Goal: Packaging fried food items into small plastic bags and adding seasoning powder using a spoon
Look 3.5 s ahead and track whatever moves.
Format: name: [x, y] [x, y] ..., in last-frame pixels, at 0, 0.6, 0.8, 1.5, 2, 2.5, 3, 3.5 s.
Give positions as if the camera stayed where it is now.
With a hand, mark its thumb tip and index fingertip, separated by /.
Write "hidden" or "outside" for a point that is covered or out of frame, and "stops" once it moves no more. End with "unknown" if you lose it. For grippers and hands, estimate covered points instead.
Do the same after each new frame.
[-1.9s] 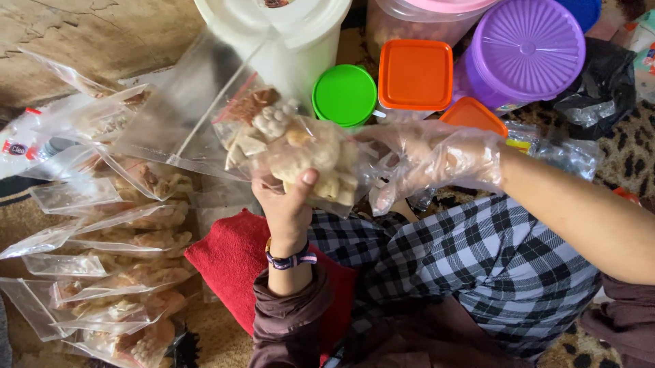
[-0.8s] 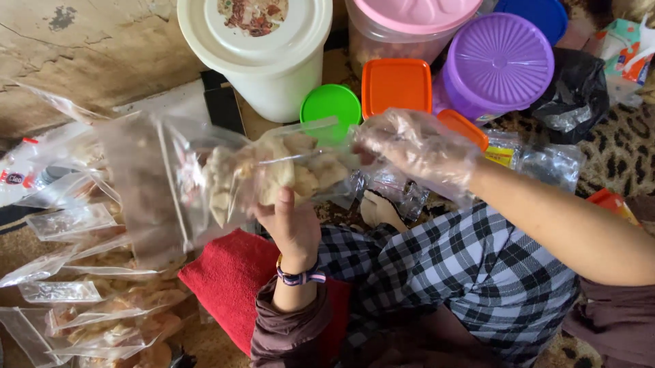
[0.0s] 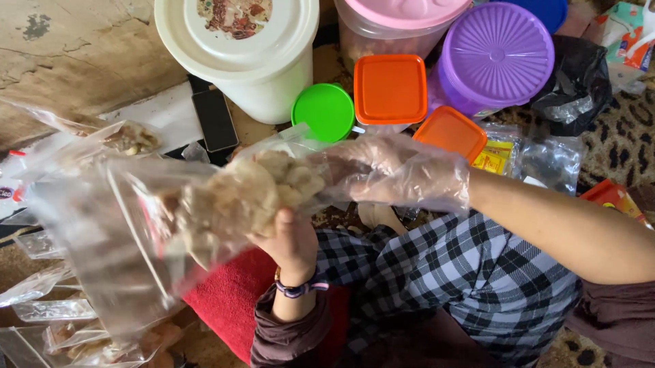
clear zip bag of fried crackers: [215, 210] [267, 174] [260, 179] [247, 204] [258, 187] [295, 185] [318, 193] [329, 190]
left hand: [297, 204]/[238, 193] [283, 191]/[290, 162] [267, 195]/[276, 165] [324, 197]/[291, 179] [280, 212]/[246, 204] [308, 201]/[286, 181] [317, 195]/[305, 180] [287, 190]/[297, 172]
right hand: [338, 187]/[311, 153] [354, 135]/[342, 132] [356, 124]/[349, 124] [356, 150]/[342, 151] [353, 143]/[353, 142] [364, 172]/[307, 146] [313, 170]/[313, 163] [337, 191]/[328, 142]

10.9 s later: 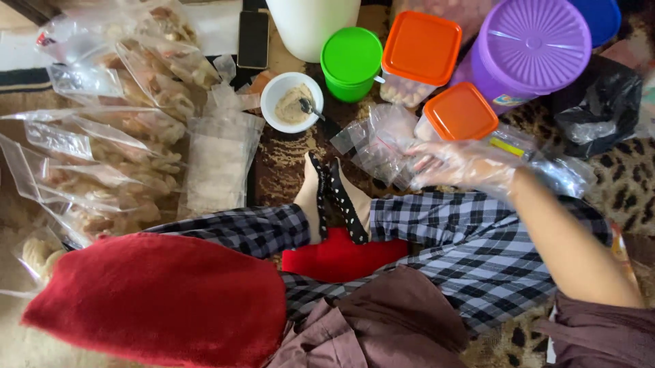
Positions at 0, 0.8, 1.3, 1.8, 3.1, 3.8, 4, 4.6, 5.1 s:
bunch of small clear zip bags: [356, 141] [356, 141] [356, 141] [356, 141] [360, 140] [365, 142] [367, 141] [367, 131] [367, 133]
right hand: [410, 187]/[404, 154] [378, 162]/[369, 157] [395, 158]/[381, 165] [408, 159]/[390, 164] [413, 142]/[402, 143] [414, 139]/[407, 140] [403, 144]/[404, 144] [407, 146]/[406, 141] [406, 148]/[423, 140]

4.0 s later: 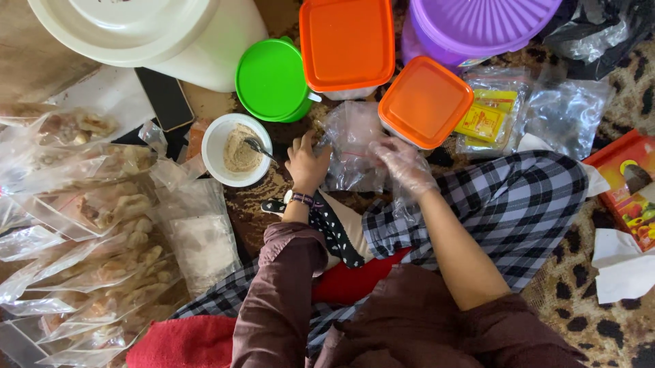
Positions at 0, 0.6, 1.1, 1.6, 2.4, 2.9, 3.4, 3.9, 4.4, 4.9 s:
small container with orange lid: [425, 102] [425, 102] [425, 102] [425, 102] [425, 102] [425, 102] [425, 102] [425, 102] [461, 109] [456, 112]
bunch of small clear zip bags: [332, 151] [326, 142] [326, 146] [315, 152] [289, 182] [256, 192] [264, 189] [277, 192] [264, 195] [245, 200]
left hand: [328, 147]/[314, 134] [313, 135]/[313, 132] [309, 145]/[310, 138] [307, 156]/[298, 148] [278, 193]/[267, 193] [236, 201]/[229, 203] [243, 199]/[238, 205] [258, 200]/[249, 200] [242, 210]/[233, 210] [227, 213]/[218, 215]
right hand: [369, 148]/[371, 142] [372, 157]/[369, 145] [371, 162]/[388, 141] [360, 169]/[365, 141] [330, 146]/[336, 148] [329, 141]/[334, 146] [367, 163]/[361, 144] [435, 109]/[469, 97] [494, 111]/[520, 96] [401, 177]/[404, 156]

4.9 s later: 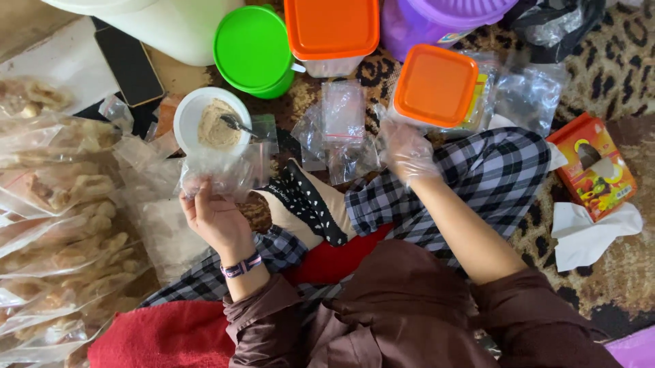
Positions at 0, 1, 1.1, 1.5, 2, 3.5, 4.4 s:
bunch of small clear zip bags: [225, 172] [105, 232] [105, 228] [175, 188] [220, 178] [308, 161] [172, 190]
stack of small red-striped zip bags: [343, 112] [343, 112] [343, 112] [342, 110] [334, 110] [356, 137] [338, 139]
left hand: [206, 185]/[196, 187] [101, 252]/[95, 255] [102, 252]/[94, 254] [149, 205]/[141, 211] [197, 190]/[189, 195] [293, 164]/[297, 162] [148, 209]/[145, 213]
right hand: [381, 156]/[384, 136] [203, 202]/[198, 163] [214, 193]/[203, 154] [327, 124]/[353, 88] [343, 111]/[350, 90] [364, 132]/[374, 100] [344, 139]/[350, 106]

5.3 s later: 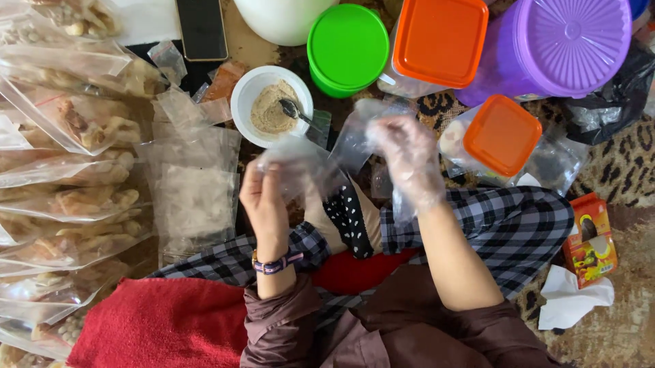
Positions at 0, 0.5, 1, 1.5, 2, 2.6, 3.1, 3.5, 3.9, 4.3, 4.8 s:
bunch of small clear zip bags: [299, 169] [256, 162] [272, 162] [270, 161] [289, 167] [403, 244] [394, 232] [358, 168] [369, 165] [356, 160] [352, 165]
stack of small red-striped zip bags: [366, 133] [403, 159] [402, 151] [411, 143] [404, 153] [405, 186] [407, 183] [402, 142] [403, 131] [395, 133] [395, 133]
left hand: [269, 165]/[277, 159] [230, 173]/[214, 161] [246, 170]/[231, 159] [245, 170]/[231, 159] [267, 166]/[266, 160] [390, 235]/[413, 179] [385, 231]/[400, 209] [349, 173]/[354, 151] [356, 156]/[357, 133] [346, 165]/[332, 126] [333, 179]/[316, 144]
right hand: [369, 129]/[373, 125] [366, 132]/[378, 98] [402, 158]/[427, 120] [435, 144]/[431, 138] [430, 139]/[422, 138] [413, 155]/[409, 162] [419, 144]/[411, 144] [416, 142]/[417, 152] [413, 129]/[415, 124] [421, 148]/[446, 111] [397, 194]/[402, 176]

